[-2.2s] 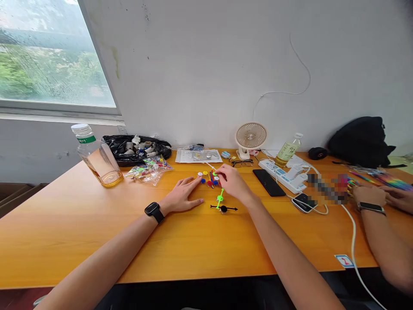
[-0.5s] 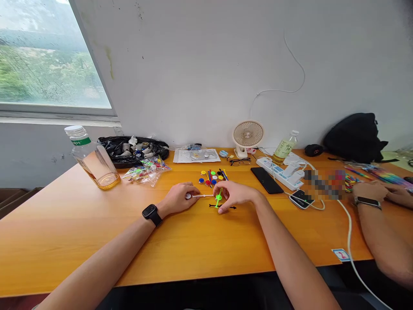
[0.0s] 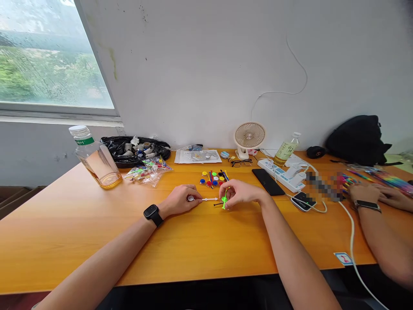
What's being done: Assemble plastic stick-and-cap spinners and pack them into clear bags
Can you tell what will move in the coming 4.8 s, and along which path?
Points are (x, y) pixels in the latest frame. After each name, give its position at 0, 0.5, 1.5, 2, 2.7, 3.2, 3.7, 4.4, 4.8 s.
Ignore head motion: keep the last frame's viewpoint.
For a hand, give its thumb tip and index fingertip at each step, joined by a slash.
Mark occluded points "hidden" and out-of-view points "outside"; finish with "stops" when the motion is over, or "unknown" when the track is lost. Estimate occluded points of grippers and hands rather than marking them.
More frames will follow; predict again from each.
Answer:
green stick-and-cap spinner: (224, 200) (193, 183) (190, 179) (190, 179) (190, 179) (191, 179) (188, 179) (183, 177) (183, 177)
black stick-and-cap spinner: (223, 205) (186, 196) hidden hidden (172, 179) stops
white plastic stick: (208, 200) (216, 210) (209, 209) (195, 204) (204, 201) (202, 201) stops
white round cap: (191, 198) (203, 213) (200, 206) (200, 206) (203, 203) stops
left hand: (202, 199)/(203, 201) (212, 217)/(214, 218) (185, 179)/(182, 168) (192, 186)/(199, 188) (206, 209)/(203, 201) (190, 185)/(193, 180) (190, 181)/(192, 178) (205, 205)/(200, 202) (205, 205)/(200, 202)
right hand: (224, 210)/(222, 200) (198, 192)/(197, 180) (212, 211)/(213, 208) (199, 205)/(200, 204) (204, 205)/(205, 202) (203, 203)/(204, 202) (203, 203)/(205, 200) (200, 200)/(206, 198) (200, 199)/(209, 198)

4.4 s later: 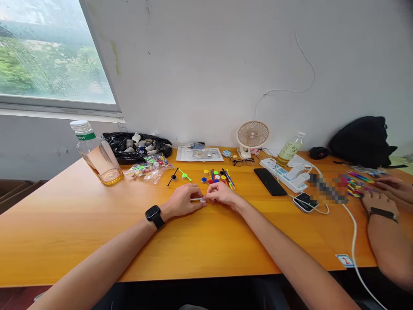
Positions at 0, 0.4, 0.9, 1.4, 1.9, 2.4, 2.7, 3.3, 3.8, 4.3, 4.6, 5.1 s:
left hand: (207, 204)/(201, 201) (207, 204)/(202, 200) (206, 193)/(203, 188) (204, 193)/(204, 193) (199, 202)/(205, 201) (200, 189)/(203, 189) (198, 185)/(201, 187) (190, 179)/(188, 171) (182, 180)/(190, 179) (189, 177)/(191, 177) (207, 200)/(207, 196) (204, 198)/(209, 200)
right hand: (202, 199)/(208, 197) (202, 197)/(210, 197) (215, 183)/(216, 186) (217, 181)/(220, 189) (212, 192)/(212, 191) (218, 181)/(219, 193) (219, 180)/(221, 192) (218, 181)/(220, 192) (217, 182)/(219, 193) (216, 184)/(218, 193) (216, 184)/(218, 193) (214, 187)/(216, 195)

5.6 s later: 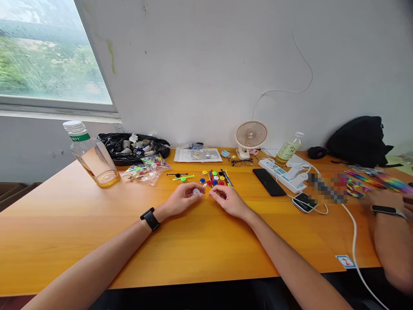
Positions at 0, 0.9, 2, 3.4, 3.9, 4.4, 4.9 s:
white plastic stick: (197, 191) (199, 195) (194, 185) (178, 178) stops
white round cap: (196, 191) (203, 196) hidden (178, 178) stops
left hand: (206, 195)/(206, 192) (207, 198)/(207, 196) (194, 190)/(196, 189) (202, 200)/(209, 187) (203, 199)/(210, 189) (203, 199)/(209, 193) (205, 202)/(209, 187)
right hand: (209, 192)/(210, 198) (205, 195)/(205, 199) (213, 190)/(212, 190) (211, 195)/(208, 188) (209, 196)/(207, 190) (209, 195)/(210, 189) (211, 191)/(210, 183)

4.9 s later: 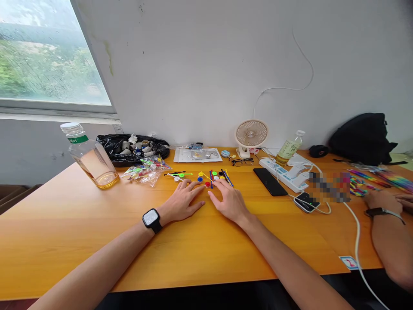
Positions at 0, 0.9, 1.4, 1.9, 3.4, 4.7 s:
yellow plastic stick: (207, 178) (206, 191) (211, 200) (197, 194) (202, 199) hidden
yellow round cap: (201, 174) (198, 188) (200, 208) (200, 207) (202, 203) (202, 202)
left hand: (204, 203)/(208, 188) (188, 190)/(194, 181) (202, 195)/(205, 193) (202, 191)/(200, 196) (200, 201)/(202, 201) (191, 189)/(200, 183)
right hand: (211, 191)/(210, 184) (213, 189)/(221, 201) (217, 183)/(230, 198) (204, 197)/(211, 202) (204, 197)/(207, 196) (220, 179)/(222, 191)

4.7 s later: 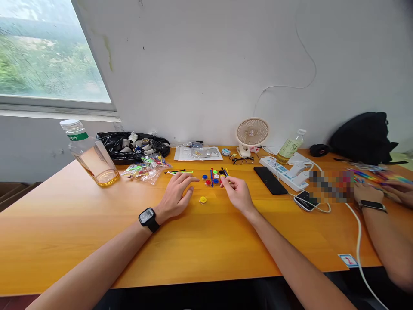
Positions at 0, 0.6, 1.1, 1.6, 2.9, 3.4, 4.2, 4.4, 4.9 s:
blue plastic stick: (211, 177) (211, 177) (211, 177) (211, 177) (213, 180) (211, 185) (213, 186) (215, 187) (212, 184)
left hand: (191, 187)/(201, 182) (195, 187)/(197, 181) (184, 180)/(189, 176) (188, 181)/(191, 178) (190, 182)/(193, 181) (194, 185)/(197, 183) (196, 186)/(199, 185) (200, 191)/(204, 188) (206, 210)/(205, 206)
right hand: (220, 177)/(222, 189) (218, 182)/(216, 188) (222, 188)/(226, 198) (221, 189)/(215, 187) (216, 194)/(214, 192) (217, 193)/(209, 187) (218, 193)/(220, 195) (221, 193)/(222, 196) (220, 189)/(220, 191)

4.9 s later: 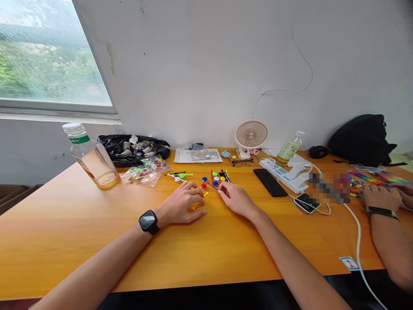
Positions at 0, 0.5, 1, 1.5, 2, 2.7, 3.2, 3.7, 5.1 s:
yellow plastic stick: (201, 200) (188, 192) (177, 185) stops
yellow round cap: (199, 202) (192, 196) (186, 191) (179, 185) (179, 185) (179, 185) (179, 185) (179, 185) hidden
blue plastic stick: (212, 186) (209, 184) (210, 181) (210, 181) (209, 193) (205, 192) (199, 198) (202, 198) (204, 201)
blue round cap: (205, 179) (205, 179) (205, 179) (205, 179) (202, 197) (202, 198) (201, 199) stops
left hand: (206, 212)/(205, 209) (191, 186)/(189, 190) (199, 197)/(198, 202) (202, 199)/(202, 203) (202, 197)/(202, 189) (204, 200)/(205, 192) (204, 201)/(205, 199) (204, 201)/(204, 202) (196, 191)/(200, 189)
right hand: (220, 191)/(220, 193) (220, 188)/(214, 190) (220, 187)/(215, 187) (217, 189)/(210, 187) (221, 191)/(218, 196) (212, 193)/(207, 191) (208, 198)/(204, 201) (211, 199)/(207, 203) (218, 183)/(217, 186)

